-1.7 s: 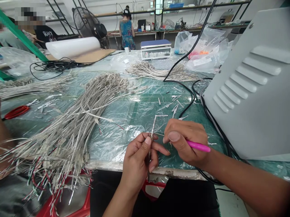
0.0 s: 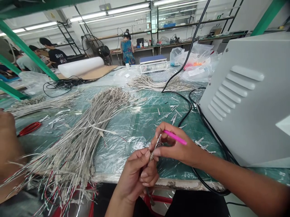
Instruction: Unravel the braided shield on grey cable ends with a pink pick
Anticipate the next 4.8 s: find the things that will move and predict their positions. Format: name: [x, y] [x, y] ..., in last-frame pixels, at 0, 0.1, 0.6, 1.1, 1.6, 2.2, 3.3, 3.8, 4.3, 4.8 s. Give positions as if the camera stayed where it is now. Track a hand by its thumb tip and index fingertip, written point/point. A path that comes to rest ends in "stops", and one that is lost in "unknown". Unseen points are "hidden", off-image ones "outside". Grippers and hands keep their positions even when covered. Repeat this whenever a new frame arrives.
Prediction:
pink pick: [170, 134] [171, 133] [173, 133] [180, 135] [173, 140] [167, 146] [165, 149] [167, 149] [164, 154] [163, 147]
grey cable with braided shield: [152, 154] [150, 151] [147, 146] [152, 145] [153, 145] [152, 145] [150, 148] [150, 150] [143, 152] [141, 151]
left hand: [150, 152]/[156, 161] [148, 150]/[155, 157] [146, 146]/[153, 149] [152, 144]/[157, 149] [152, 145]/[158, 155] [151, 145]/[155, 157] [149, 147]/[156, 155] [144, 151]/[153, 153] [133, 156]/[147, 156] [137, 153]/[145, 154]
right hand: [154, 155]/[158, 140] [154, 149]/[159, 138] [158, 135]/[160, 132] [160, 136]/[164, 131] [154, 142]/[162, 140] [153, 146]/[156, 148] [151, 148]/[151, 152] [150, 149]/[157, 159] [147, 152]/[155, 160] [151, 155]/[157, 157]

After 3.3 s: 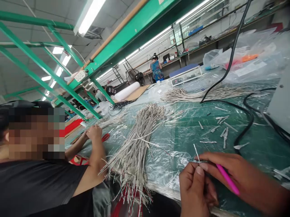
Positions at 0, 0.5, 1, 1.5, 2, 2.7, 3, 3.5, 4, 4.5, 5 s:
pink pick: [221, 169] [222, 170] [220, 176] [217, 167] [221, 172] [224, 164] [248, 147] [223, 167] [224, 175] [224, 189] [224, 171]
grey cable with braided shield: [200, 165] [199, 167] [192, 168] [190, 166] [188, 166] [186, 165] [189, 165] [200, 165] [201, 169] [200, 170] [197, 168]
left hand: [199, 164]/[208, 175] [193, 166]/[204, 172] [184, 170]/[196, 173] [187, 167]/[194, 170] [187, 168]/[193, 170] [184, 165]/[194, 168] [188, 164]/[196, 168] [201, 167]/[205, 176] [203, 169]/[207, 173] [198, 171]/[205, 179] [196, 168]/[200, 173]
right hand: [201, 164]/[202, 170] [199, 166]/[211, 180] [197, 169]/[208, 180] [202, 173]/[210, 177] [206, 175]/[215, 188] [206, 162]/[215, 176] [224, 137]/[210, 135] [204, 172]/[199, 160] [204, 166]/[210, 176] [208, 177]/[217, 187] [205, 171]/[217, 179]

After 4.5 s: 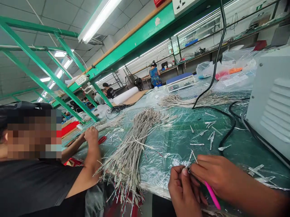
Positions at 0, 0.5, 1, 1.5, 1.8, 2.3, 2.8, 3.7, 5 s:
pink pick: [207, 184] [206, 168] [206, 171] [214, 152] [209, 159] [208, 160] [210, 159] [226, 168] [223, 166]
grey cable with braided shield: [187, 168] [184, 166] [180, 164] [187, 166] [194, 167] [191, 166] [191, 165] [189, 164] [189, 165]
left hand: [184, 168]/[191, 176] [183, 166]/[187, 171] [180, 164]/[182, 167] [193, 167]/[186, 169] [200, 169]/[191, 170] [195, 167]/[194, 168] [194, 167]/[197, 168] [190, 164]/[193, 166] [189, 165]/[194, 168]
right hand: [194, 174]/[201, 183] [191, 169]/[201, 176] [190, 165]/[202, 177] [195, 149]/[191, 141] [189, 161]/[197, 168] [190, 161]/[194, 165] [191, 155]/[193, 164] [203, 155]/[199, 169] [200, 155]/[198, 169]

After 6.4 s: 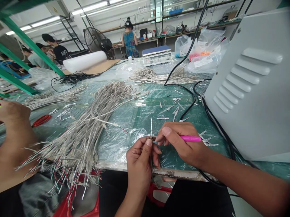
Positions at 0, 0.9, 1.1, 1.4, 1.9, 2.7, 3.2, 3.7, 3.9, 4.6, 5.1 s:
pink pick: [182, 138] [183, 138] [183, 138] [184, 138] [183, 138] [183, 138] [183, 139] [182, 136] [181, 137] [174, 148] [187, 117]
right hand: [164, 129]/[159, 145] [165, 129]/[160, 145] [164, 129]/[159, 145] [165, 130]/[159, 144] [165, 129]/[160, 145] [164, 129]/[161, 145] [164, 130]/[161, 146] [163, 127]/[159, 144] [162, 129]/[158, 144] [156, 142]/[158, 154] [176, 110]/[165, 109]

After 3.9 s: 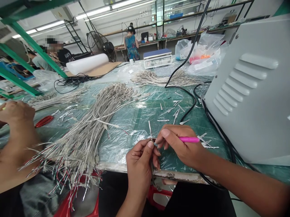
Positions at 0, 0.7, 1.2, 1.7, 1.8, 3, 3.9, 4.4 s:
pink pick: [181, 139] [174, 149] [187, 119] [171, 133] [172, 134] [179, 137] [171, 149] [170, 146]
grey cable with braided shield: [152, 141] [155, 143] [156, 142] [151, 144] [152, 145] [159, 145] [158, 150] [160, 155]
left hand: [153, 141]/[156, 144] [156, 142]/[157, 149] [155, 142]/[160, 144] [149, 142]/[156, 152] [149, 142]/[156, 151] [163, 146]/[159, 147] [155, 152]/[159, 154] [158, 163]/[164, 162]
right hand: [162, 131]/[158, 145] [157, 143]/[158, 156] [176, 113]/[166, 111] [156, 142]/[147, 128] [156, 143]/[148, 131] [162, 141]/[158, 134] [161, 145]/[165, 152] [160, 151]/[167, 158]

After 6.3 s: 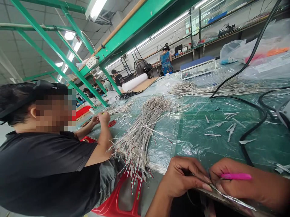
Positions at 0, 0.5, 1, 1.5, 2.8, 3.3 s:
pink pick: hidden [234, 163] [230, 166] [225, 164] [223, 160] [223, 166]
grey cable with braided shield: [213, 187] [208, 166] [207, 168] [189, 154] [201, 154] [201, 154]
left hand: [216, 192]/[208, 184] [210, 173]/[201, 167] [207, 170]/[204, 177] [191, 154]/[196, 161] [203, 155]/[212, 166] [199, 156]/[207, 171]

